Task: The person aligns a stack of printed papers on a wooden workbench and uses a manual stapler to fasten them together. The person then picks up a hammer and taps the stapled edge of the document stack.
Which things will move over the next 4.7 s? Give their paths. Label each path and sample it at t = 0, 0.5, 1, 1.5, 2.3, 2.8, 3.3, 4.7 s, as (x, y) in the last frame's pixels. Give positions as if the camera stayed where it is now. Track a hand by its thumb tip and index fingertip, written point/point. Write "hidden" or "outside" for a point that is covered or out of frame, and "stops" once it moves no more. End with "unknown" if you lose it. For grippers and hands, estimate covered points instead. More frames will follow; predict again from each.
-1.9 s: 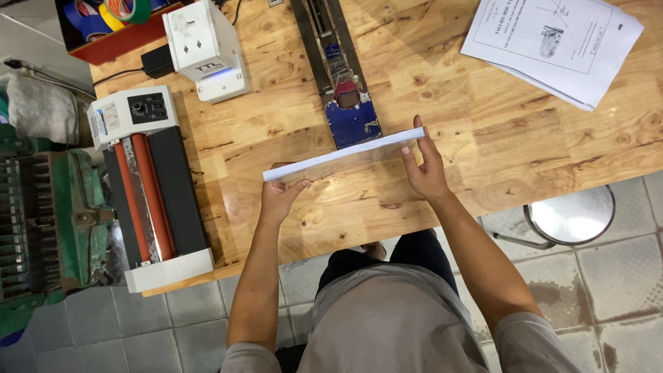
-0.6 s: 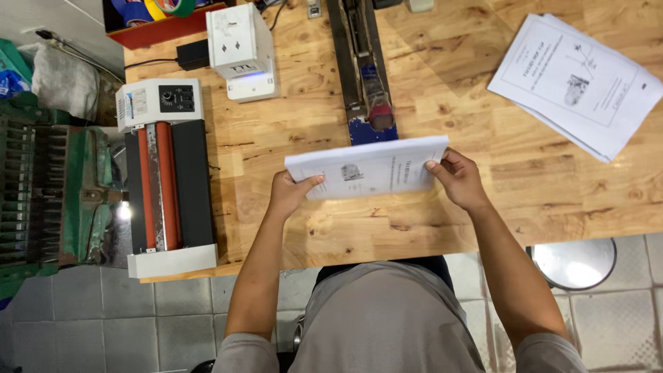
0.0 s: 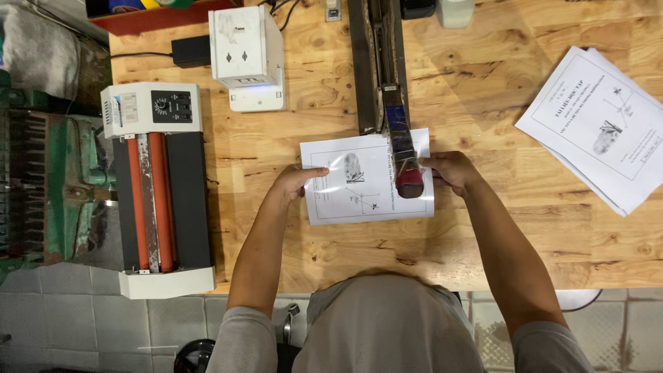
stack of printed papers with clear cover: (367, 177) (366, 174) (366, 174) (367, 175) (368, 179) (378, 180) (394, 172) outside
left hand: (325, 174)/(321, 170) (326, 171)/(322, 170) (326, 172)/(322, 169) (327, 173)/(323, 167) (328, 170)/(325, 168) (337, 176)/(336, 169) (343, 140)/(320, 129) (499, 119)/(493, 86)
right hand: (421, 160)/(420, 164) (422, 157)/(419, 160) (423, 155)/(419, 161) (424, 157)/(422, 161) (373, 160)/(399, 120) (433, 159)/(429, 154) (450, 147)/(443, 146) outside

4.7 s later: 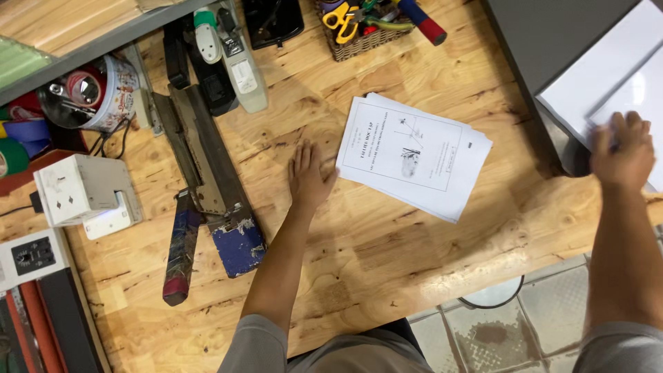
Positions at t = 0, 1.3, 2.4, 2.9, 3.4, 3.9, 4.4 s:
stack of printed papers with clear cover: (640, 109) (608, 129) stops
stack of printed white papers: (412, 155) (395, 222) (400, 233) (401, 221) (395, 229) (392, 246) (386, 244)
clear plastic cover sheet: hidden (323, 256) (346, 274) (322, 264) (331, 275) (321, 272) (316, 278)
left hand: (333, 167)/(314, 143) (314, 246)/(304, 223) (290, 274)/(307, 255) (272, 277)/(282, 269) (289, 278)/(289, 271) (283, 269)/(287, 262) (274, 281)/(278, 269)
right hand: (606, 125)/(626, 109) (414, 192)/(438, 165) (425, 296)/(396, 280) (429, 275)/(414, 253) (415, 242)/(448, 220) (432, 291)/(464, 284) (431, 282)/(429, 269)

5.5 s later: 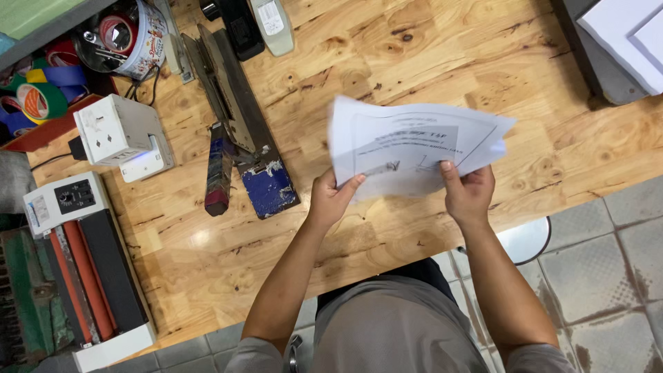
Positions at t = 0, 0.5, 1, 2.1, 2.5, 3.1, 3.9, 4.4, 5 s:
stack of printed white papers: (414, 148) (393, 147) (391, 143) (359, 158) (365, 166) (399, 139) (372, 157) (392, 177) (403, 140)
left hand: (360, 182)/(360, 176) (366, 155)/(337, 124) (376, 163)/(335, 131) (408, 179)/(333, 142) (356, 179)/(284, 162) (352, 151)/(334, 144) (404, 197)/(343, 143) (385, 190)/(322, 152) (363, 160)/(353, 151)
right hand: (442, 169)/(450, 159) (428, 161)/(452, 137) (426, 159)/(439, 138) (352, 184)/(339, 112) (409, 163)/(395, 145) (454, 145)/(464, 132) (362, 187)/(339, 131) (373, 143)/(360, 130) (431, 150)/(433, 143)

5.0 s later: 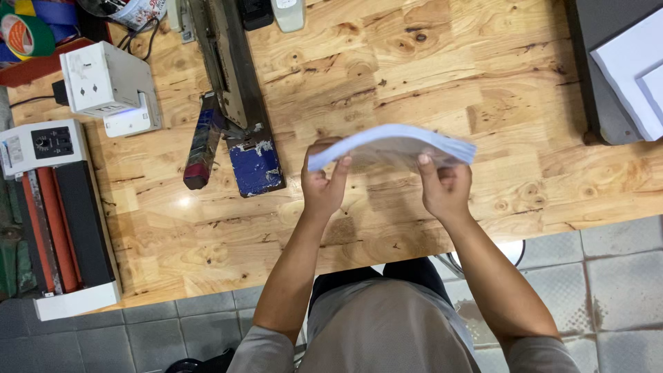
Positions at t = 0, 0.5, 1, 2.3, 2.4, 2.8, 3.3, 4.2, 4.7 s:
stack of printed white papers: (392, 147) (382, 165) (373, 173) (378, 158) (368, 171) (369, 179) (398, 154) (355, 168) (389, 141)
left hand: (349, 162)/(340, 151) (348, 175)/(341, 167) (417, 208)/(424, 140) (388, 208)/(336, 166) (394, 204)/(338, 164) (394, 211)/(336, 161) (345, 165)/(341, 155) (391, 166)/(393, 158) (332, 156)/(326, 145)
right hand: (419, 162)/(422, 154) (400, 176)/(401, 167) (399, 184)/(395, 174) (406, 201)/(405, 174) (419, 184)/(415, 150) (353, 181)/(325, 127) (420, 162)/(423, 155) (407, 177)/(403, 156) (449, 142)/(454, 129)

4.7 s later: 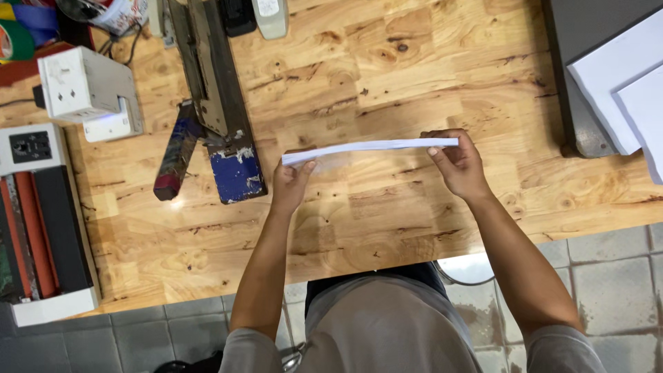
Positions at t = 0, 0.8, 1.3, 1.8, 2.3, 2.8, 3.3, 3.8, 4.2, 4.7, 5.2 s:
stack of printed white papers: (371, 148) (362, 146) (362, 145) (260, 218) (253, 188) (247, 187) (247, 186) (251, 185) (267, 177) (273, 178) (266, 184)
heavy-duty stapler with blue and red lever: (210, 104) (210, 104) (210, 104) (210, 104) (210, 104) (210, 104) (183, 114) (184, 107) (184, 107) (206, 105) (213, 110)
left hand: (315, 162)/(308, 151) (311, 166)/(308, 158) (309, 164)/(306, 155) (216, 229)/(217, 224) (209, 191)/(213, 193) (204, 192)/(208, 193) (207, 192)/(211, 192) (209, 193)/(213, 196) (226, 180)/(210, 176) (233, 172)/(226, 178) (235, 237)/(220, 233)
right hand: (430, 150)/(435, 137) (424, 143)/(437, 115) (428, 143)/(434, 120) (318, 199)/(318, 197) (297, 164)/(301, 165) (298, 159)/(304, 161) (172, 175)/(151, 136) (295, 158)/(302, 166) (307, 147)/(312, 153) (309, 149)/(314, 155) (293, 162)/(294, 153)

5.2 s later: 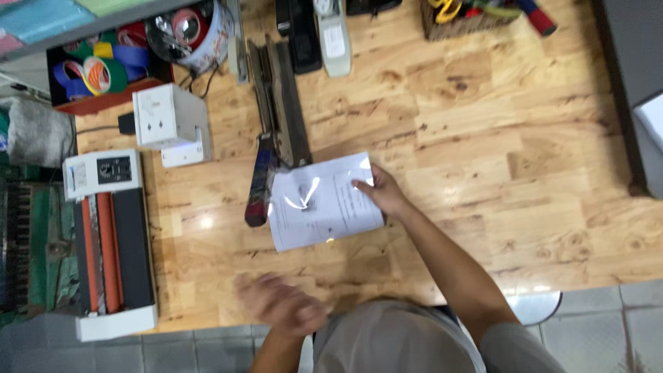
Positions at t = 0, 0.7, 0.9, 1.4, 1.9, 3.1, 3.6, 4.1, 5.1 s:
stack of printed white papers: (324, 201) (424, 154) (423, 154) (416, 156) (408, 156) (408, 160) (410, 160) (412, 160) (408, 173)
hammer with yellow, blue and red handle: (526, 6) (526, 6) outside outside (493, 204) (482, 215) (459, 217) (434, 237) (458, 239)
left hand: (312, 255)/(303, 250) (441, 215)/(429, 192) (380, 169)/(355, 160) (390, 194)/(353, 181) (419, 195)/(447, 158) (421, 196)/(430, 152) (378, 215)/(374, 225) (376, 217)/(373, 224) (366, 207)/(348, 191)
right hand: (352, 181)/(352, 172) (544, 47)/(528, 24) outside (578, 37)/(609, 11) (489, 219)/(487, 210) (475, 222)/(486, 218) (452, 228)/(466, 227) (425, 243)/(437, 244) (460, 245)/(471, 231)

